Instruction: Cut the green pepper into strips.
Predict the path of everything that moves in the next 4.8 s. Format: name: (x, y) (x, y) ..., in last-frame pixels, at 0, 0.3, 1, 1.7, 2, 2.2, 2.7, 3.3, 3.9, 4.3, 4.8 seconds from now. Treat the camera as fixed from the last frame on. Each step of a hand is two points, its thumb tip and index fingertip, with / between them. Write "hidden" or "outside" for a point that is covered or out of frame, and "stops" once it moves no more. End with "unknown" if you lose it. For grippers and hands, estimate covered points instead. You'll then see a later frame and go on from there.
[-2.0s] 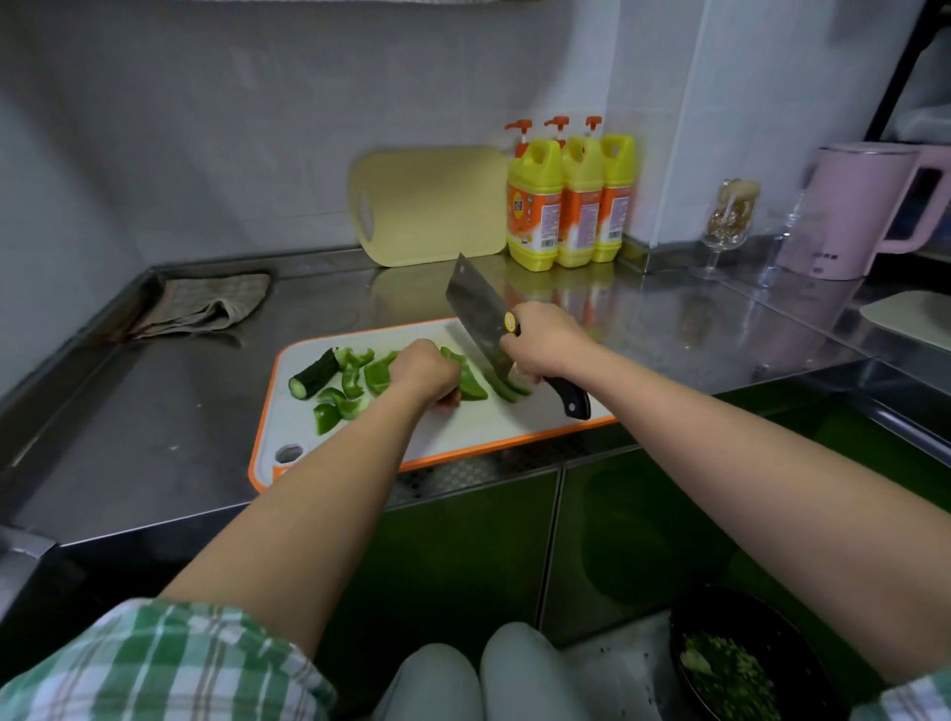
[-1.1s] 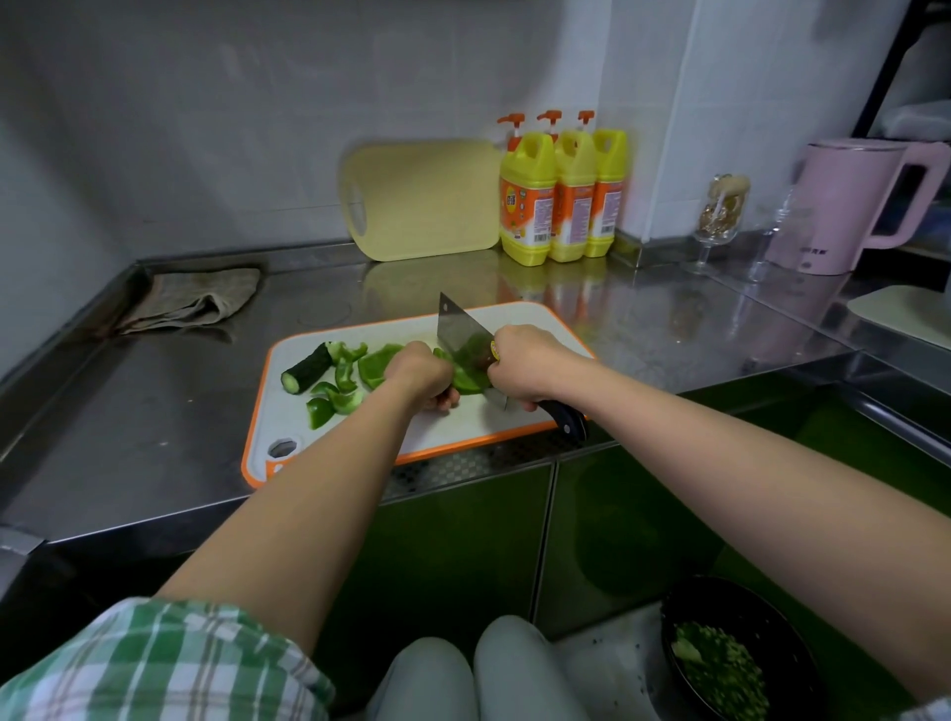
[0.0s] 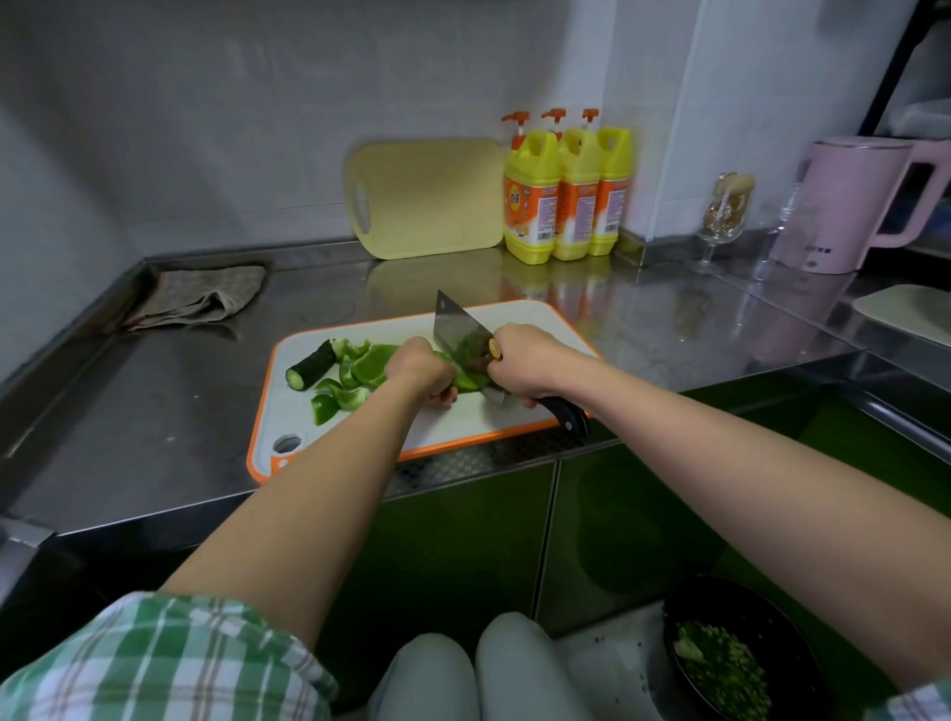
cleaver with black handle: (477, 348) (464, 340) (480, 339) (488, 317) (552, 311) (558, 321) (525, 306) (475, 357) (476, 356) (463, 358) (456, 357)
green pepper piece: (459, 375) (457, 372) (458, 380) (440, 382) stops
bunch of green pepper strips: (503, 381) (503, 381) (503, 381) (503, 381) (507, 373) (515, 371) stops
left hand: (443, 373)/(438, 373) (445, 367)/(442, 379) (434, 379)/(441, 384) (423, 361)/(412, 359) (477, 377)/(505, 346) (499, 370)/(506, 358) (451, 297)/(451, 313) (439, 335)/(462, 350) (435, 332)/(454, 346) (422, 334)/(439, 345) (417, 332)/(436, 344)
right hand: (514, 366)/(509, 376) (495, 375)/(490, 371) (511, 355)/(507, 366) (508, 334)/(511, 342) (565, 329)/(563, 342) (568, 338)/(570, 350) (550, 335)/(543, 322) (495, 326)/(464, 339) (506, 320)/(484, 338) (495, 320)/(479, 340) (483, 331)/(479, 346)

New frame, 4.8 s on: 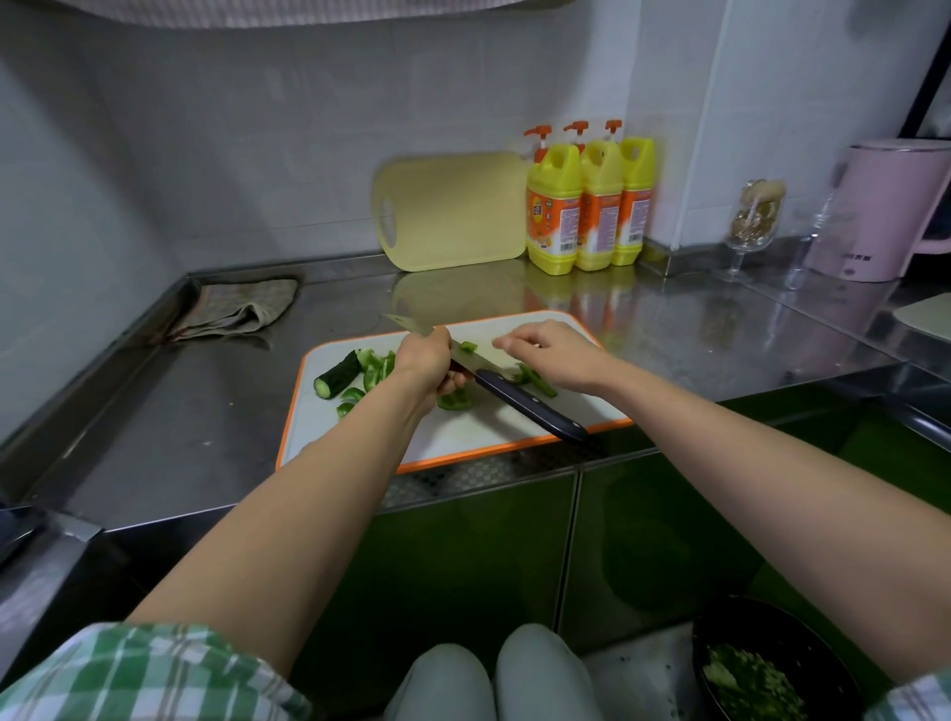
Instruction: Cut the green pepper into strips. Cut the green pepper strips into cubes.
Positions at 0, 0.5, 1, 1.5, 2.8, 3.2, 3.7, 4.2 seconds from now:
cleaver with black handle: (475, 367) (474, 367) (560, 290) (573, 341) (558, 335) (545, 343) stops
left hand: (438, 343)/(456, 355) (437, 345)/(455, 355) (525, 300)/(502, 320) (513, 385)/(515, 345) (528, 372)/(521, 367) stops
right hand: (502, 343)/(499, 357) (491, 335)/(485, 334) (581, 318)/(583, 324) (596, 356)/(595, 370) (585, 343)/(587, 359) (575, 353)/(575, 365) stops

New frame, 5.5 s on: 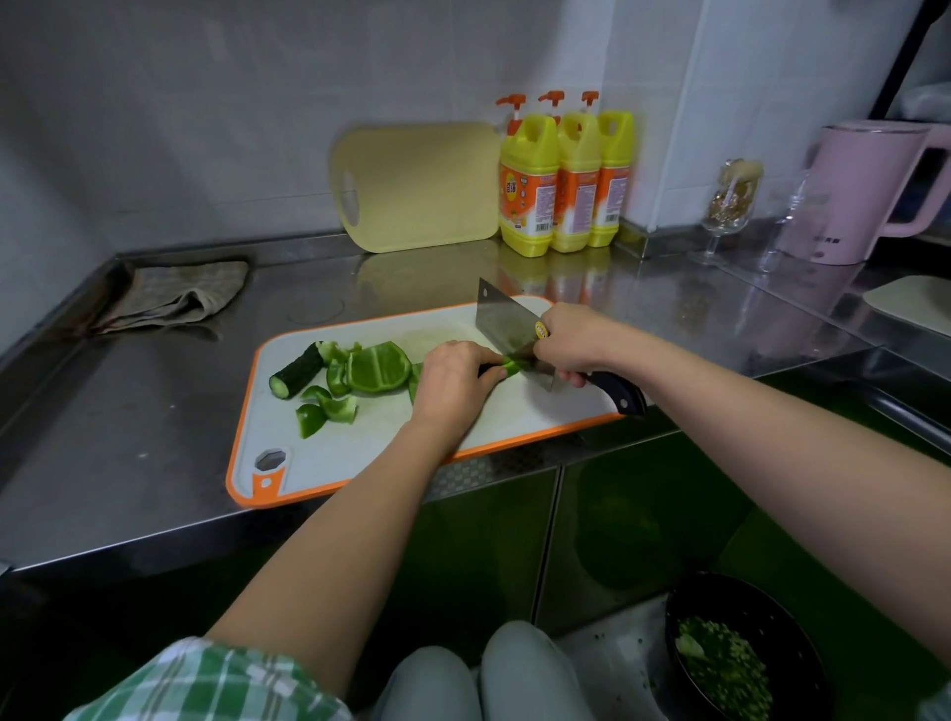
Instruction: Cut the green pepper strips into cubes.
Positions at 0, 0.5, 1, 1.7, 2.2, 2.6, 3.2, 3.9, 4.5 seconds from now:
right hand: (553, 342)/(550, 359) (547, 334)/(548, 347) (540, 357)/(538, 364) (539, 350)/(537, 359) (541, 366)/(538, 376) (544, 340)/(542, 358) (540, 344)/(540, 360) (539, 347)/(537, 365) (563, 342)/(559, 358)

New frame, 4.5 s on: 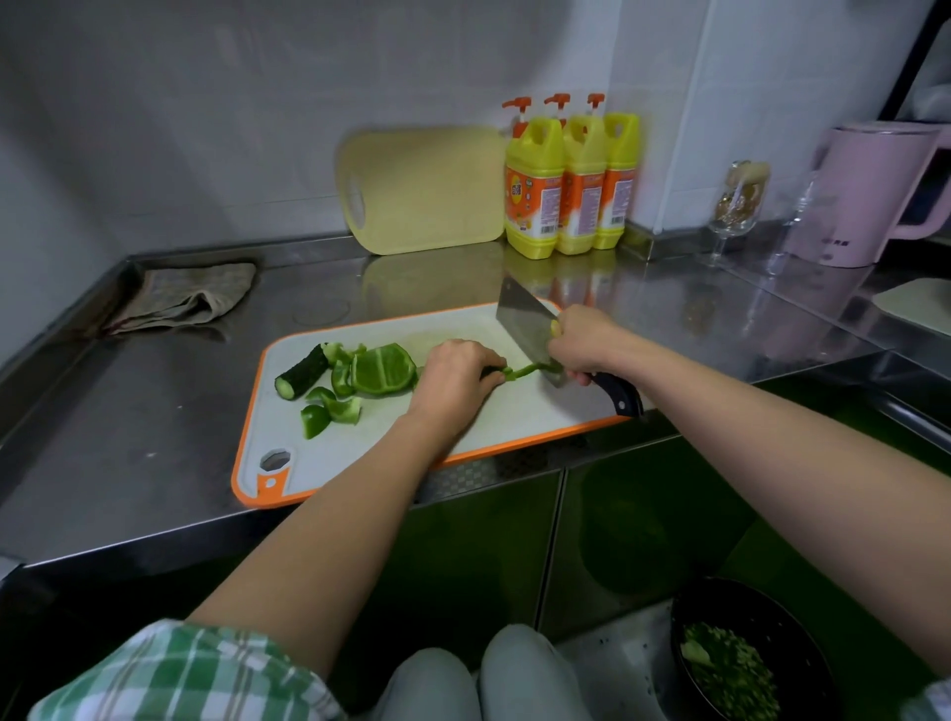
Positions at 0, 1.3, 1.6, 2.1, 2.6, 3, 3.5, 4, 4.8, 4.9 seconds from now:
cleaver with black handle: (538, 332) (518, 337) (514, 328) (515, 337) (517, 334) (524, 327) (520, 334) (509, 337) stops
bunch of green pepper strips: (513, 373) (508, 374) (510, 371) (505, 372) (493, 371) (493, 368) (491, 367) (492, 371) (500, 371) (500, 369)
left hand: (501, 371)/(502, 357) (505, 369)/(499, 359) (505, 373)/(500, 363) (504, 371)/(499, 365) (496, 372)/(486, 353) (507, 357)/(492, 354) (497, 368)/(484, 349) (502, 372)/(493, 360) (499, 374)/(491, 371) (498, 373)/(490, 371)
right hand: (566, 344)/(562, 361) (549, 351)/(549, 373) (535, 365)/(535, 376) (544, 368)/(542, 381) (545, 345)/(544, 365) (551, 344)/(549, 361) (547, 346)/(545, 367) (538, 349)/(538, 370) (540, 371)/(537, 382) (534, 377)/(532, 381)

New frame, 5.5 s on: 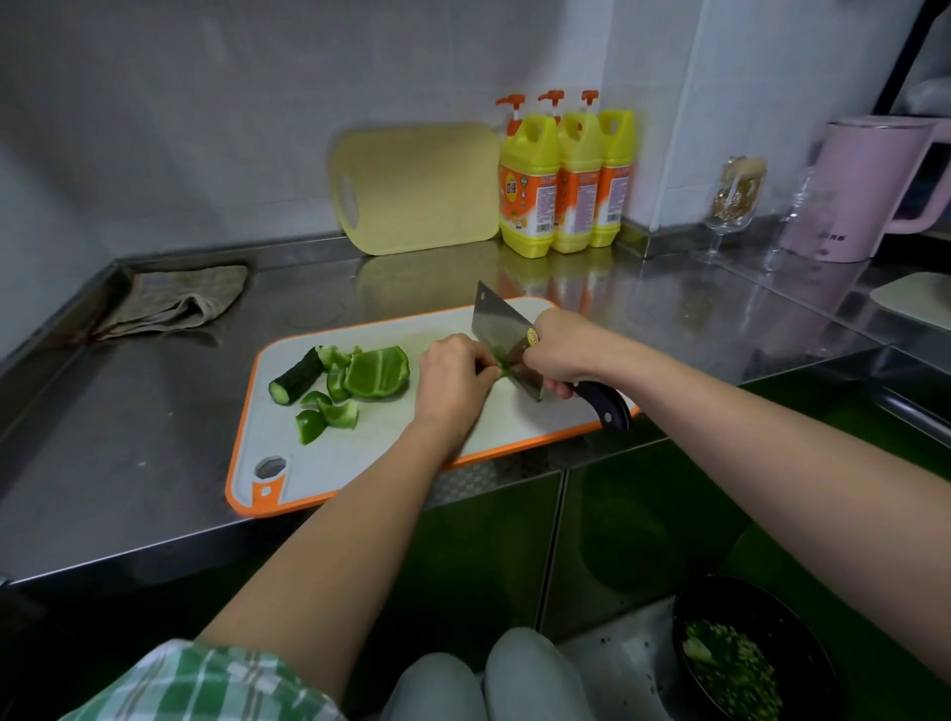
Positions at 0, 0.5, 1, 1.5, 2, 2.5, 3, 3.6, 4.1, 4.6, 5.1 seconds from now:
cleaver with black handle: (514, 339) (511, 326) (498, 332) (498, 341) (509, 330) (509, 329) (509, 330) (495, 342) (492, 335) (499, 330) (488, 339)
bunch of green pepper strips: (501, 370) (495, 371) (492, 373) (479, 368) (482, 365) (484, 363) (487, 367) (484, 375) (481, 374) stops
left hand: (496, 370)/(491, 371) (491, 370)/(488, 365) (491, 371)/(489, 368) (486, 370)/(475, 355) (487, 356)/(468, 351) (464, 355)/(468, 341) (477, 361)/(473, 360) (477, 366)/(482, 363) (472, 369)/(477, 367) (456, 365)/(457, 346) (460, 363)/(463, 362)
right hand: (547, 353)/(545, 375) (541, 362)/(537, 365) (527, 372)/(523, 383) (528, 355)/(528, 380) (537, 350)/(535, 369) (534, 345)/(534, 367) (533, 346)/(533, 364) (528, 367)/(526, 385) (523, 359)/(520, 382) (524, 354)/(521, 376) (519, 368)/(516, 385)

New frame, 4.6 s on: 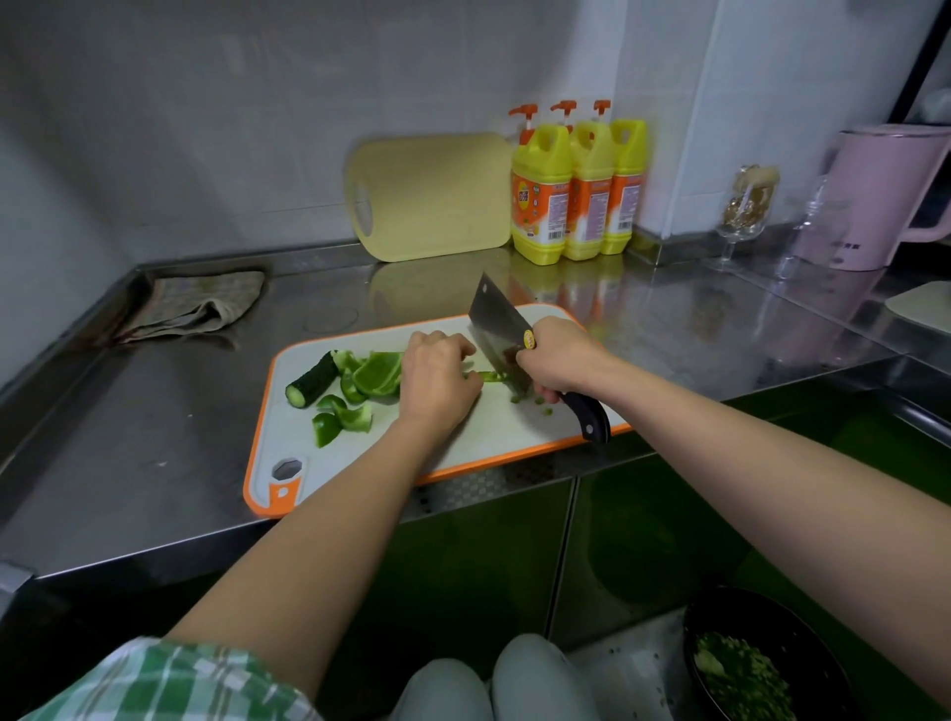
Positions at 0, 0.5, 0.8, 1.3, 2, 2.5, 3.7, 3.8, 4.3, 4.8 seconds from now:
cleaver with black handle: (511, 336) (501, 345) (513, 339) (524, 336) (517, 338) (505, 343) (536, 369) (559, 360) (570, 355) (544, 371)
bunch of green pepper strips: (486, 376) (488, 378) (499, 374) (510, 372) (503, 377) hidden hidden hidden hidden hidden
left hand: (468, 370)/(469, 351) (472, 369)/(475, 368) (479, 368)/(484, 371) (500, 369)/(498, 366) (489, 371)/(490, 371) (494, 373)/(489, 376) (474, 383)/(470, 361) (473, 383)/(473, 362) (469, 388)/(467, 366) (467, 388)/(468, 368)
right hand: (536, 360)/(534, 382) (531, 374)/(528, 391) (543, 374)/(539, 389) (548, 358)/(546, 377) (546, 359)/(544, 380) (537, 376)/(531, 390) (555, 378)/(560, 386) (574, 368)/(575, 379) (583, 366)/(587, 380) (562, 382)/(575, 390)

